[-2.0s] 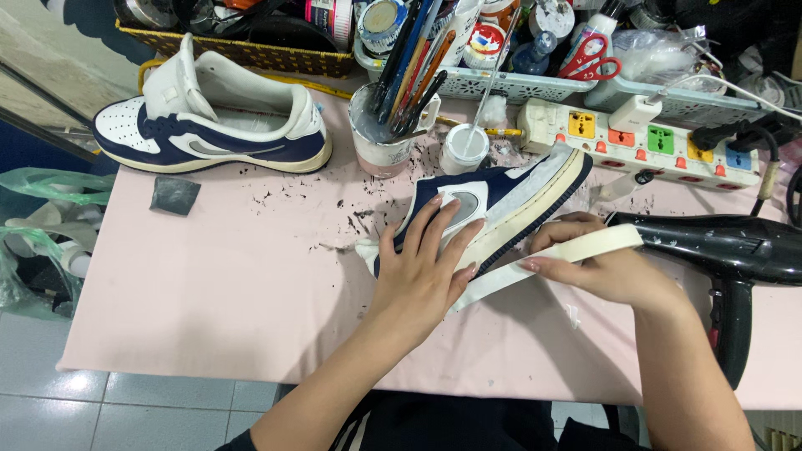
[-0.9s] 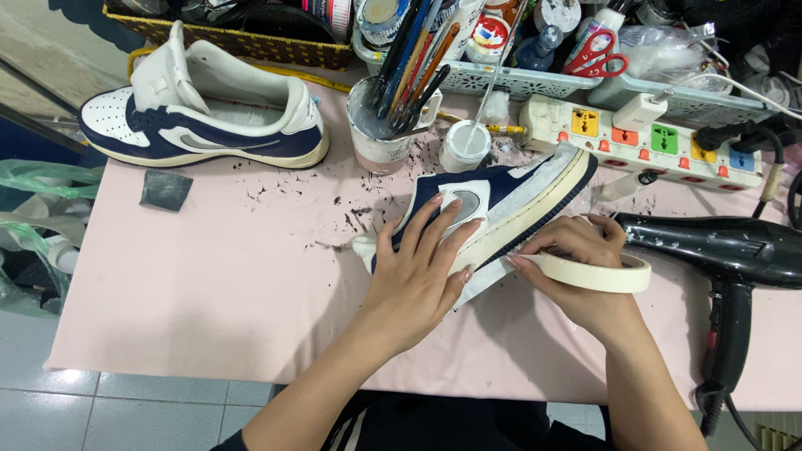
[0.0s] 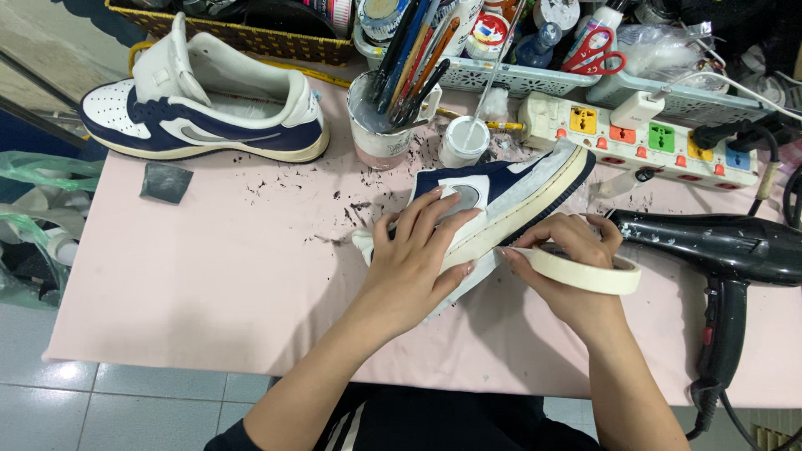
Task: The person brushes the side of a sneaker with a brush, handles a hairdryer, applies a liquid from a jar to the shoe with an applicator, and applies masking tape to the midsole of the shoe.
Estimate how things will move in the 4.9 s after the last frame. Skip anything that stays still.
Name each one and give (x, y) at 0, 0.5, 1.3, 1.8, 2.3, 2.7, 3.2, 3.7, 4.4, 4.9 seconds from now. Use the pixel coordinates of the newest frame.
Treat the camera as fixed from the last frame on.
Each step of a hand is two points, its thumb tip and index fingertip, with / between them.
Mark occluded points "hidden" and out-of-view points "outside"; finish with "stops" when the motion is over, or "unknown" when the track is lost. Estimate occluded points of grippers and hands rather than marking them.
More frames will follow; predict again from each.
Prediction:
roll of masking tape: (584, 268) (588, 265) (588, 256) (657, 223) (640, 236) (650, 238) (645, 241) (640, 248) (623, 258) (617, 265)
left hand: (469, 269)/(471, 212) (462, 264)/(469, 217) (486, 252)/(487, 200) (479, 254)/(492, 203) (488, 256)/(487, 201) (493, 261)/(486, 200) (484, 256)/(487, 202) (483, 254)/(488, 201) (486, 262)/(480, 203) (495, 250)/(487, 192)
right hand: (507, 257)/(526, 250) (508, 258)/(526, 249) (519, 254)/(534, 237) (552, 228)/(590, 218) (544, 214)/(579, 213) (545, 247)/(566, 229) (542, 240)/(569, 227) (538, 237)/(565, 226) (526, 244)/(562, 227) (525, 243)/(561, 231)

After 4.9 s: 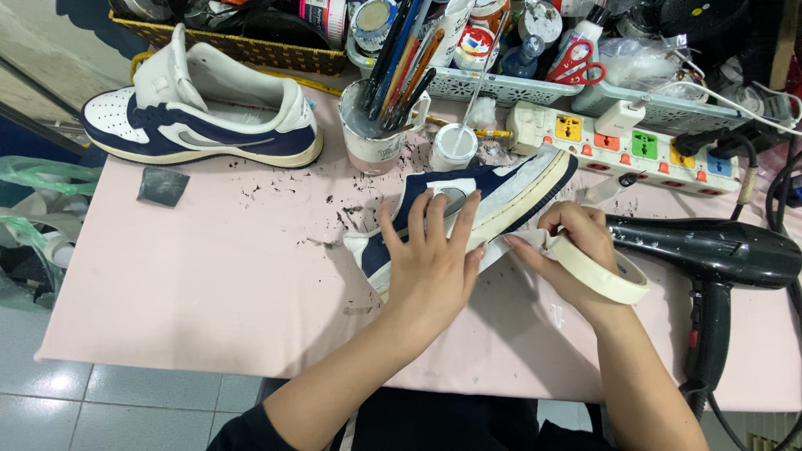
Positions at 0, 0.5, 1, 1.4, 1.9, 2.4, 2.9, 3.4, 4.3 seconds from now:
roll of masking tape: (599, 268) (590, 283) (581, 285) (590, 275) (595, 262) (619, 208) (624, 222) (616, 227) (613, 222)
left hand: (481, 253)/(472, 197) (483, 278)/(473, 207) (472, 259)/(472, 206) (478, 259)/(487, 202) (479, 251)/(484, 195) (477, 258)/(494, 212) (466, 280)/(486, 258) (468, 274)/(483, 247) (512, 236)/(500, 169)
right hand: (511, 246)/(545, 235) (507, 253)/(542, 247) (507, 247)/(539, 247) (512, 242)/(540, 236) (516, 236)/(544, 227) (532, 210)/(564, 201) (538, 216)/(570, 206) (533, 214)/(564, 205) (528, 210)/(559, 202)

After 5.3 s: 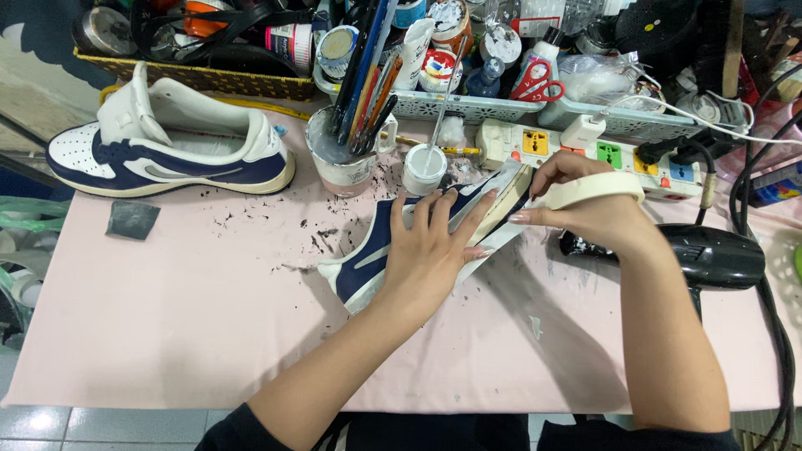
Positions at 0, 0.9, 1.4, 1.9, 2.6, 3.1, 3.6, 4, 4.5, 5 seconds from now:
roll of masking tape: (594, 192) (596, 209) (590, 216) (594, 214) (597, 189) (598, 177) (610, 158) (611, 168) (606, 171) (602, 170)
left hand: (486, 253)/(490, 191) (483, 253)/(496, 197) (492, 294)/(503, 228) (506, 239)/(490, 189) (524, 225)/(499, 164) (516, 212)/(503, 163) stops
right hand: (524, 220)/(538, 197) (524, 211)/(537, 211) (522, 212)/(537, 216) (522, 204)/(548, 194) (523, 194)/(542, 196) (525, 195)/(549, 178) (557, 184)/(549, 179) (545, 185)/(561, 175) (540, 182)/(557, 176) (538, 182)/(549, 172)

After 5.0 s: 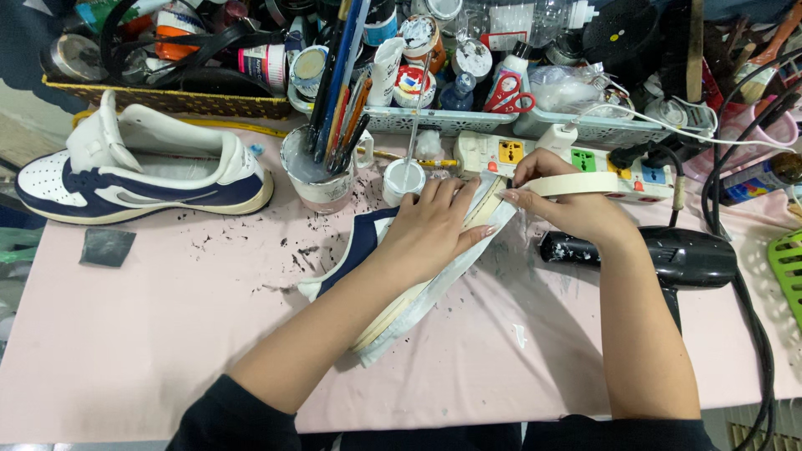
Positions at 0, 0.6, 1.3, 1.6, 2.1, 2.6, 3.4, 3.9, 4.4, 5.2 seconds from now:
navy and white sneaker with masking tape: (409, 258) (405, 263) (412, 266) (425, 289) (408, 320) (399, 328) (408, 330) stops
roll of masking tape: (570, 185) (558, 207) (587, 231) (647, 303) (688, 330) (691, 344) (733, 337) (720, 328) (702, 315) (687, 351)
left hand: (489, 235)/(476, 179) (464, 277)/(460, 204) (522, 250)/(480, 190) (541, 293)/(503, 198) (538, 373)/(499, 245) (518, 355)/(494, 260) (525, 380)/(499, 269) (525, 371)/(500, 271) (522, 382)/(505, 269) (521, 369)/(503, 277)
right hand: (509, 199)/(520, 188) (508, 201)/(518, 178) (530, 212)/(522, 188) (583, 266)/(552, 235) (549, 307)/(583, 300) (542, 319)/(576, 311) (586, 352)/(606, 336) (568, 344)/(602, 347) (560, 326)/(593, 327) (560, 323)/(584, 332)

